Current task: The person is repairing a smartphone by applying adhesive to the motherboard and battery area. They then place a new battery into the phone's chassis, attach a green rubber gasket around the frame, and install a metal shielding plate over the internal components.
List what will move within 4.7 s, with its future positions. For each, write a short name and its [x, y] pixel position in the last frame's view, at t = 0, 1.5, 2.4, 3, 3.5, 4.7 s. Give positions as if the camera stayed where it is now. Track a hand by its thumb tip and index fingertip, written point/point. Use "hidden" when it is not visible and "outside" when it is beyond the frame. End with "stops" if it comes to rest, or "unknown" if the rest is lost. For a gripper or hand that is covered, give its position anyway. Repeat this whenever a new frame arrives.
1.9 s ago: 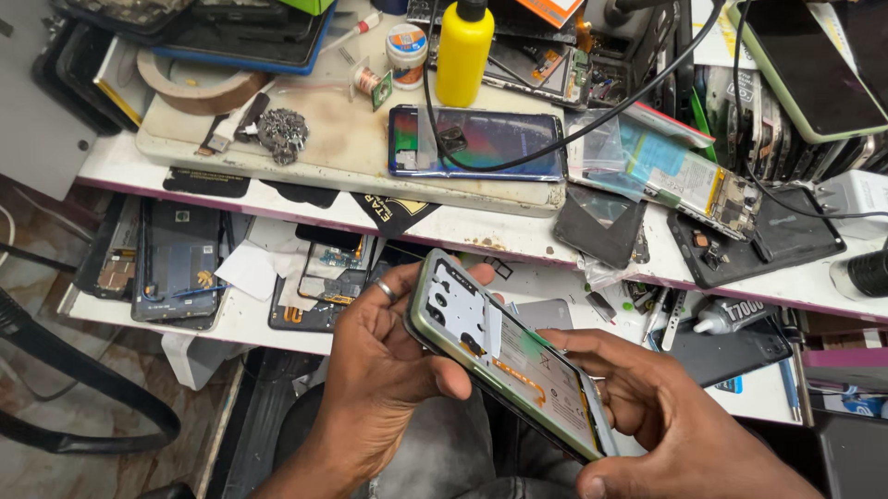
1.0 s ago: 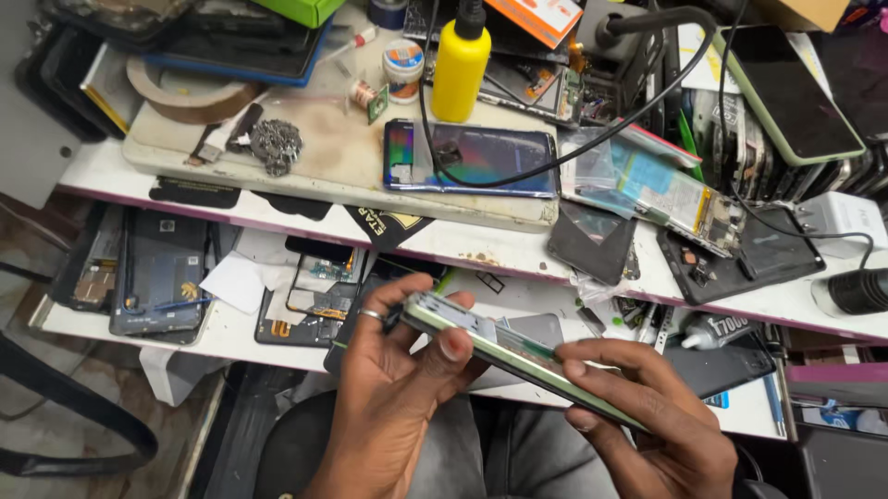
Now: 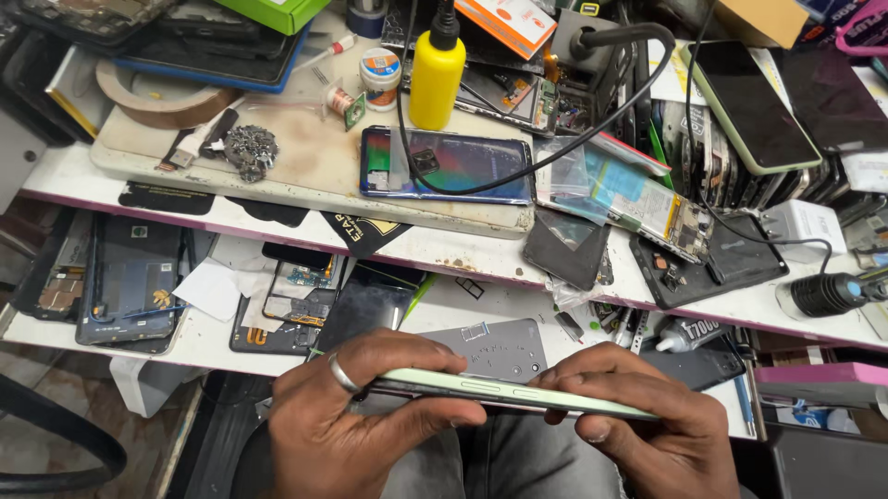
opened smartphone with green frame: [513, 394] [399, 388] [416, 406] [419, 416] [432, 422] [419, 414]
metal shielding plate: hidden [518, 347] [523, 338] [527, 360] [548, 349] [521, 343]
left hand: [474, 409]/[437, 358] [311, 296]/[439, 316] [339, 300]/[463, 341] [346, 306]/[458, 347] [363, 308]/[485, 358] [388, 326]/[494, 359]
right hand: [584, 424]/[565, 383] [531, 398]/[531, 359] [535, 342]/[535, 335] [540, 382]/[523, 334] [559, 363]/[562, 347] [568, 340]/[555, 318]

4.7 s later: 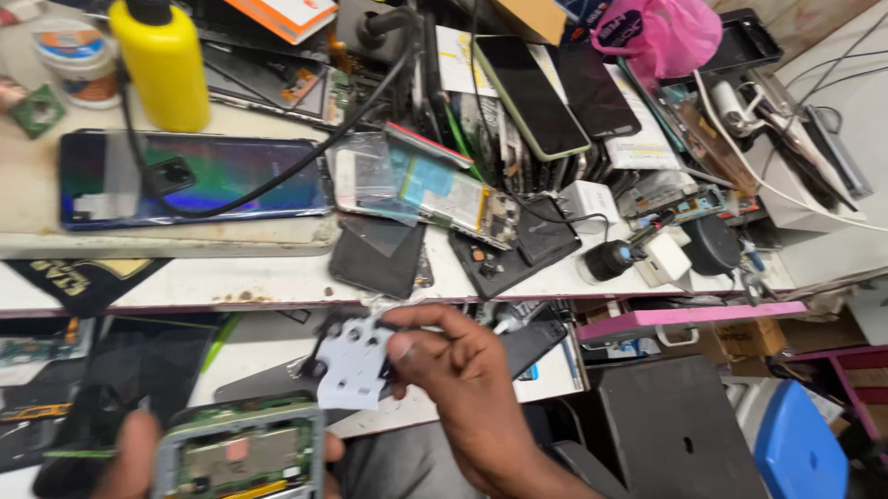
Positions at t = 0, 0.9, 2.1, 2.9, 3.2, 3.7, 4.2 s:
opened smartphone with green frame: [239, 478] outside outside outside outside outside outside
metal shielding plate: [354, 360] [328, 426] [345, 451] [307, 439] [313, 447] [312, 447] [309, 438]
left hand: [182, 382]/[329, 385] [226, 387]/[366, 426] [265, 389]/[385, 427] [201, 384]/[378, 422] [210, 385]/[374, 438] [216, 394]/[349, 387] [207, 393]/[323, 372]
right hand: [400, 346]/[389, 324] [396, 391]/[379, 375] [346, 444]/[335, 397] [381, 421]/[356, 382] [385, 414]/[360, 381] outside/[310, 431] [322, 484]/[322, 459]

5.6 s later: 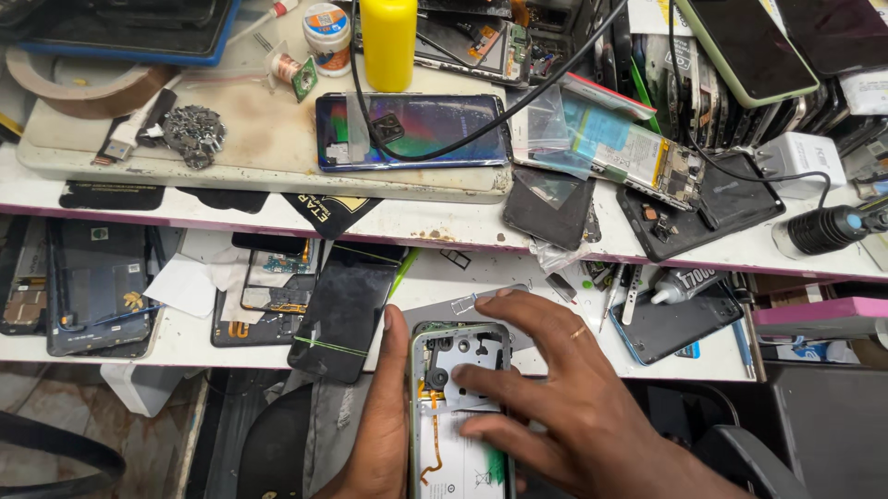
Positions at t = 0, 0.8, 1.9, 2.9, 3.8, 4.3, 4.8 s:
opened smartphone with green frame: [462, 427] [466, 433] [468, 432] [475, 440] [493, 441] [500, 425] [524, 409]
metal shielding plate: [465, 369] [468, 373] [476, 382] [480, 392] [500, 392] [513, 370] [545, 355]
left hand: [381, 316]/[489, 320] [392, 319]/[517, 385] [404, 318]/[526, 354] [436, 336]/[530, 375] [437, 334]/[535, 372] [485, 375]/[538, 380] [488, 402]/[516, 382]
right hand: [472, 432]/[469, 378] [527, 350]/[514, 337] [542, 365]/[529, 346] [533, 375]/[520, 352] [498, 390]/[497, 345] [518, 370]/[501, 322] [557, 354]/[538, 322]

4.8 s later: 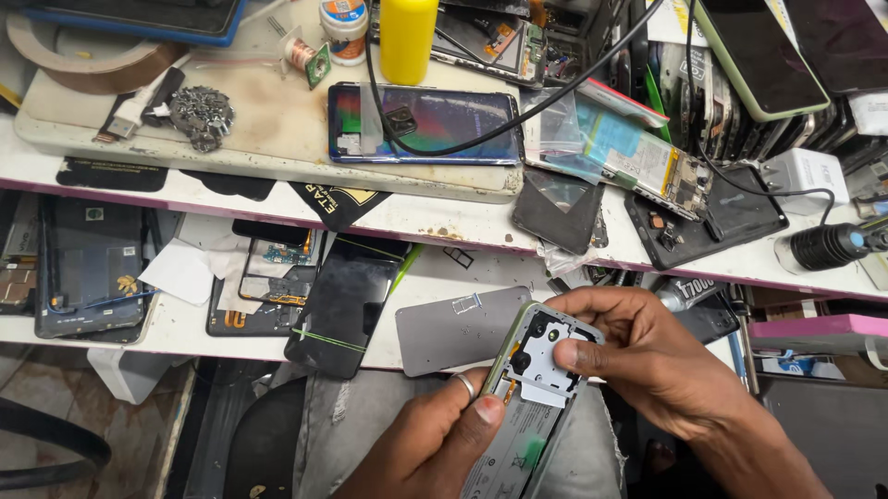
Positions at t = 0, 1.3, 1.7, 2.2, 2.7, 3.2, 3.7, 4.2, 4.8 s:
opened smartphone with green frame: [527, 409] [529, 385] [521, 378] [564, 409] [583, 413] [570, 410] [557, 388] [519, 395] [477, 426]
metal shielding plate: [549, 355] [556, 333] [572, 323] hidden hidden hidden hidden [545, 343] [493, 387]
left hand: [493, 401]/[518, 381] [474, 391]/[490, 357] [475, 401]/[483, 360] [511, 461]/[512, 401] [503, 473]/[509, 412] [512, 468]/[490, 390] [500, 449]/[480, 386] [465, 406]/[470, 376] [443, 370]/[506, 385]
right hand: [562, 355]/[543, 322] [567, 322]/[549, 299] [589, 313]/[573, 275] [613, 362]/[606, 314] [647, 358]/[629, 330] [619, 358]/[618, 313] [612, 350]/[605, 310] [556, 331]/[534, 300] [500, 381]/[473, 335]

